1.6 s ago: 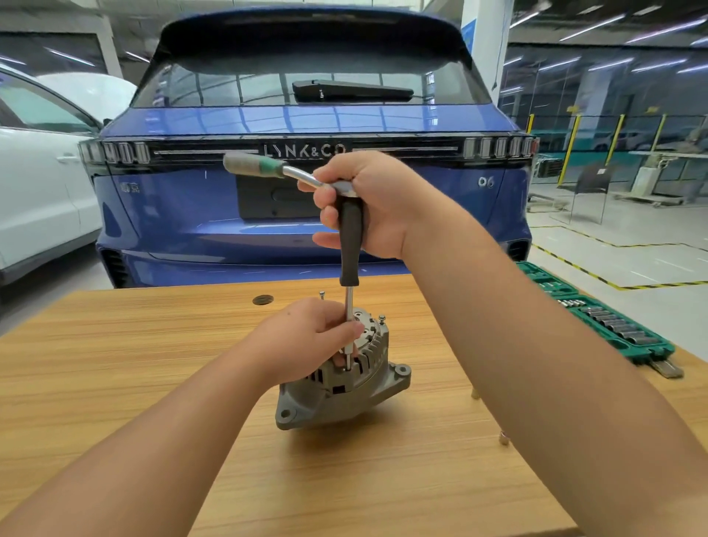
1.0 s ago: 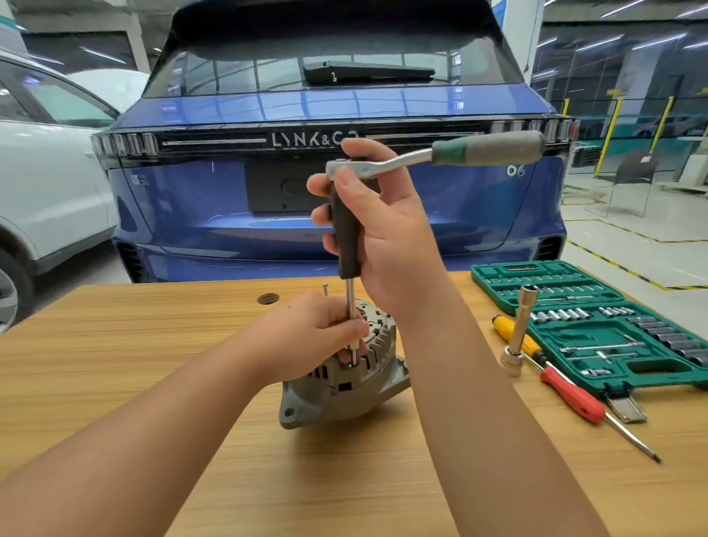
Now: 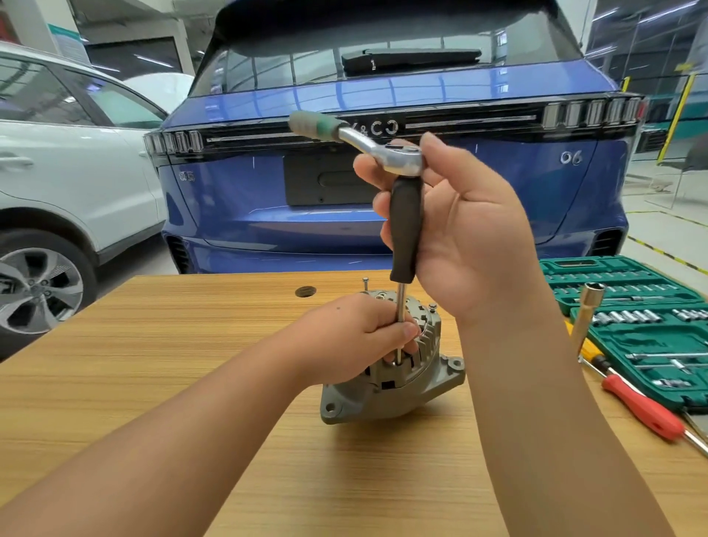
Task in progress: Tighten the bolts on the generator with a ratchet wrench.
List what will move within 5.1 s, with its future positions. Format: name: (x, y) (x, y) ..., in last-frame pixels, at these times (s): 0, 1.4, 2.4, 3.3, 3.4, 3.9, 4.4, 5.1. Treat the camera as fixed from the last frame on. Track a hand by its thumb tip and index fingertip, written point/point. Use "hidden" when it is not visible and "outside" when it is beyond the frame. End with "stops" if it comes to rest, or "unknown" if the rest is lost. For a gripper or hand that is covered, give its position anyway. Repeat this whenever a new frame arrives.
ratchet wrench with green-gray handle and black socket extension: (404, 166) (397, 164) (417, 162) (452, 169) (424, 165) (399, 168) (450, 172) (388, 175)
right hand: (422, 147)/(378, 156) (410, 158)/(394, 156) (426, 144)/(397, 155) (407, 153)/(432, 139) (416, 147)/(405, 152) (381, 182)/(371, 137) (399, 153)/(436, 129) (408, 177)/(365, 131)

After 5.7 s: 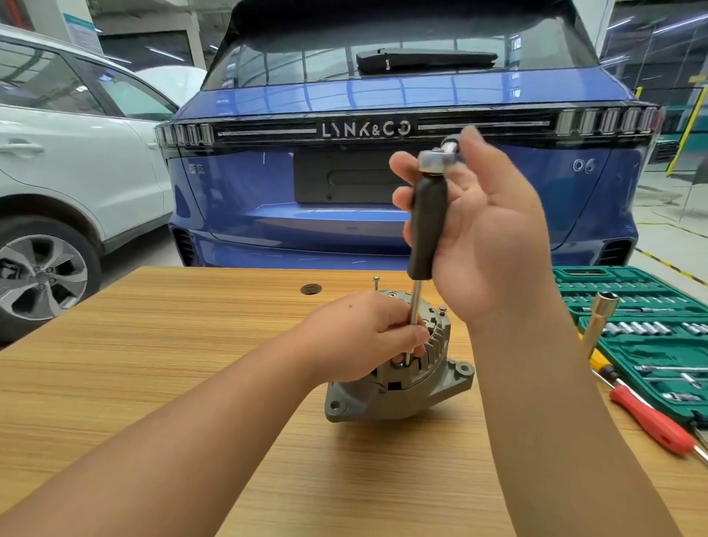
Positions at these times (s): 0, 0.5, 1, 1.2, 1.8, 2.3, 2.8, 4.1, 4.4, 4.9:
ratchet wrench with green-gray handle and black socket extension: (433, 166) (418, 170) (405, 171) (468, 172) (423, 169) (447, 168) (427, 172) (439, 171) (424, 174) (443, 179)
right hand: (448, 141)/(416, 158) (409, 183)/(395, 132) (411, 160)/(404, 136) (423, 156)/(449, 141) (406, 182)/(395, 146) (413, 157)/(432, 143) (416, 166)/(434, 156) (418, 172)/(440, 155) (415, 191)/(396, 137) (421, 155)/(409, 167)

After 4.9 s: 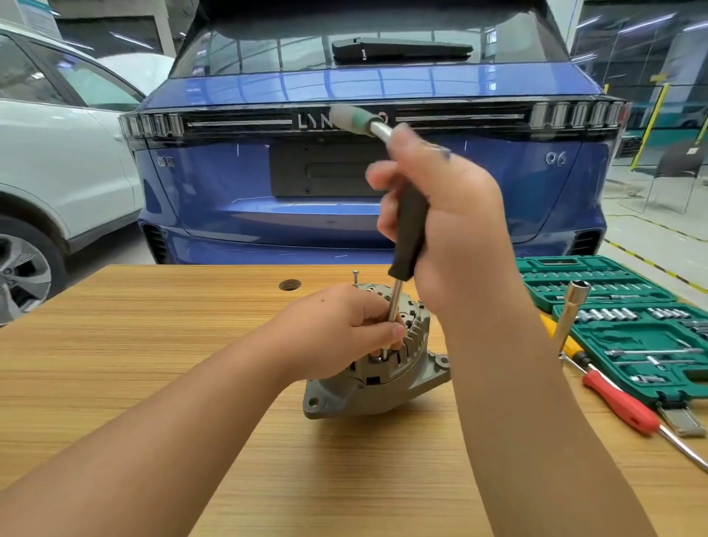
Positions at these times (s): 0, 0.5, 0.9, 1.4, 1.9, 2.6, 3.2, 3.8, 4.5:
ratchet wrench with green-gray handle and black socket extension: (418, 166) (402, 160) (400, 163) (396, 162) (396, 163) (408, 157) (436, 163) (385, 169) (407, 164)
right hand: (394, 140)/(383, 154) (376, 174)/(372, 129) (411, 122)/(370, 134) (409, 153)/(399, 148) (440, 127)/(364, 130) (383, 160)/(403, 137) (392, 148)/(410, 144) (376, 184)/(360, 144) (417, 148)/(380, 159)

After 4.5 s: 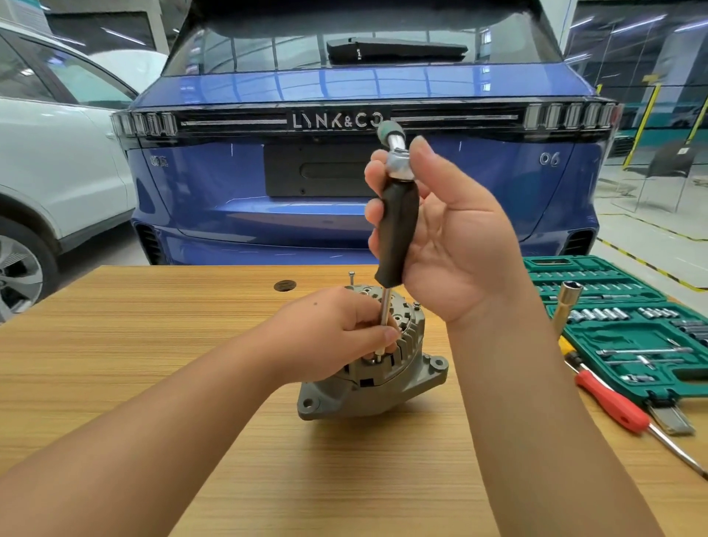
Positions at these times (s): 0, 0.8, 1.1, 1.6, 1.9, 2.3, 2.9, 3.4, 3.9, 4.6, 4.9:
ratchet wrench with green-gray handle and black socket extension: (400, 169) (383, 169) (400, 171) (372, 172) (376, 172) (421, 170) (372, 177) (397, 167) (401, 170) (376, 174) (420, 170)
right hand: (410, 154)/(373, 164) (428, 146)/(354, 140) (360, 156)/(384, 165) (373, 163)/(388, 150) (388, 174)/(346, 139) (379, 155)/(408, 151) (363, 196)/(342, 161) (372, 157)/(398, 147) (376, 170)/(403, 152) (377, 152)/(375, 135) (422, 137)/(403, 166)

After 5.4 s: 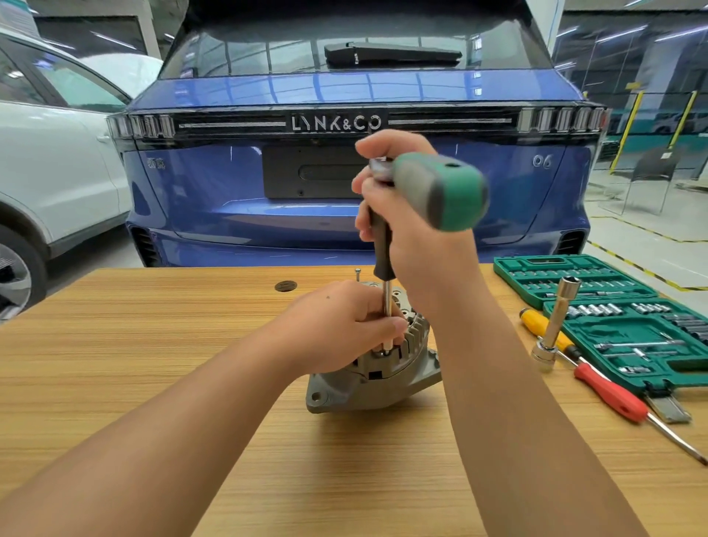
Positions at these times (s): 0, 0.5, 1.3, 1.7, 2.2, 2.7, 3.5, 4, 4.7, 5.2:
ratchet wrench with green-gray handle and black socket extension: (384, 172) (417, 165) (399, 168) (396, 167) (407, 170) (396, 169) (420, 167) (398, 169) (399, 178) (401, 172)
right hand: (369, 193)/(358, 161) (387, 152)/(406, 147) (411, 187)/(373, 148) (405, 146)/(380, 140) (414, 153)/(416, 149) (430, 179)/(370, 141) (420, 150)/(405, 167) (370, 178)/(370, 149) (430, 158)/(359, 156) (411, 157)/(383, 159)

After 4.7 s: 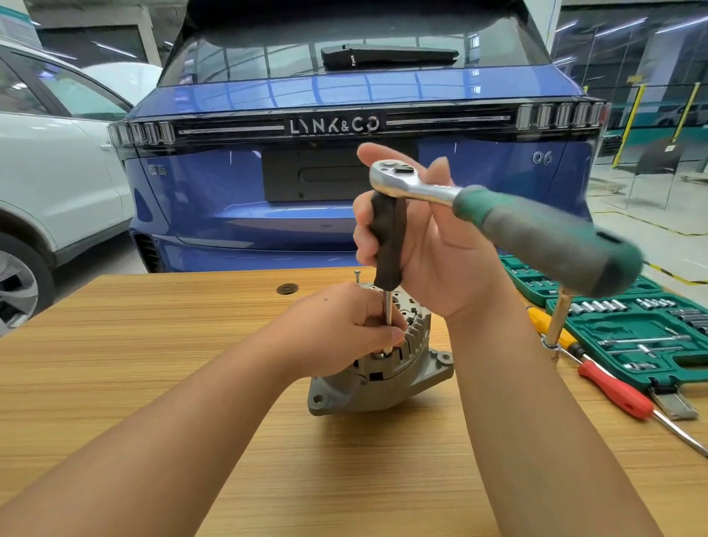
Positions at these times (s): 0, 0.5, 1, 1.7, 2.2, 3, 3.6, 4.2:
ratchet wrench with green-gray handle and black socket extension: (393, 179) (396, 173) (388, 176) (392, 172) (376, 179) (388, 174) (392, 173) (408, 175)
right hand: (422, 159)/(354, 158) (405, 158)/(378, 161) (403, 188)/(358, 151) (392, 152)/(372, 177) (372, 194)/(347, 156) (383, 175)/(378, 173) (366, 190)/(364, 153) (385, 164)/(393, 151)

